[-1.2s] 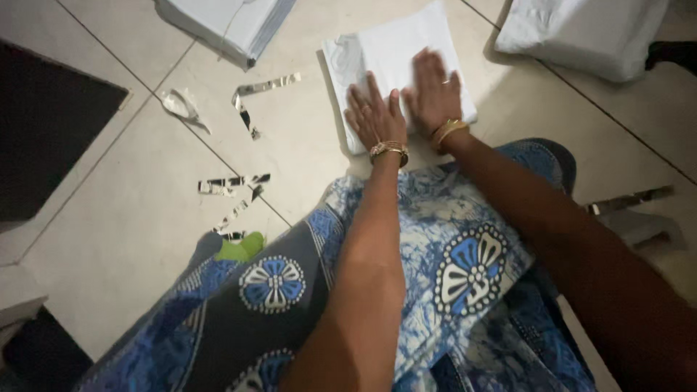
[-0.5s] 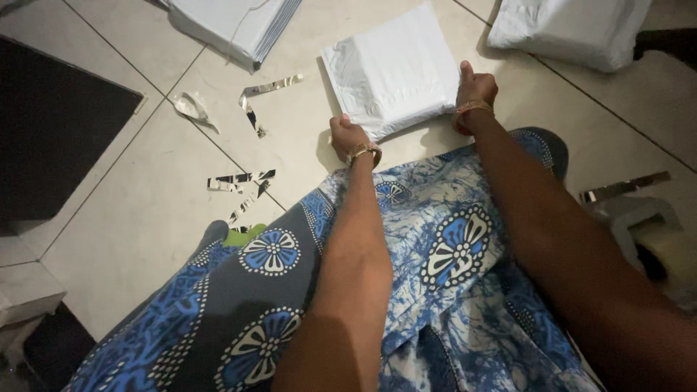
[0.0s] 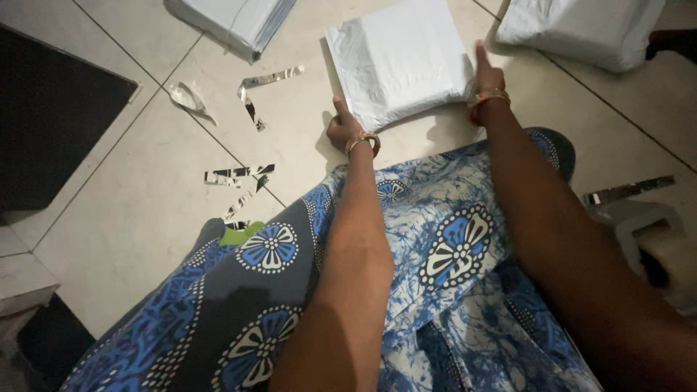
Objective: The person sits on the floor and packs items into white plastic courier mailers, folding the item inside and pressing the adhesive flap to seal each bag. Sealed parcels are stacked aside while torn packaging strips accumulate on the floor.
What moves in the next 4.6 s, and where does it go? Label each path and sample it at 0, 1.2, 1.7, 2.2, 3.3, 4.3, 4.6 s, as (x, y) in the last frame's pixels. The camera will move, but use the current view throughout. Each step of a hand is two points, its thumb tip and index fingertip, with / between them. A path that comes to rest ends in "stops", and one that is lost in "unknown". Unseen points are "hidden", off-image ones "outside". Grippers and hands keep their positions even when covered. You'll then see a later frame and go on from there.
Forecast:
left hand: (340, 87)/(352, 111) (352, 74)/(362, 108) (356, 71)/(365, 108) (401, 74)/(347, 98) (406, 81)/(343, 98) (365, 79)/(358, 113) (363, 80)/(362, 111)
right hand: (475, 32)/(470, 70) (474, 34)/(477, 65) (464, 41)/(471, 61) (419, 65)/(476, 33) (416, 73)/(474, 22) (458, 46)/(466, 64) (456, 66)/(467, 67)

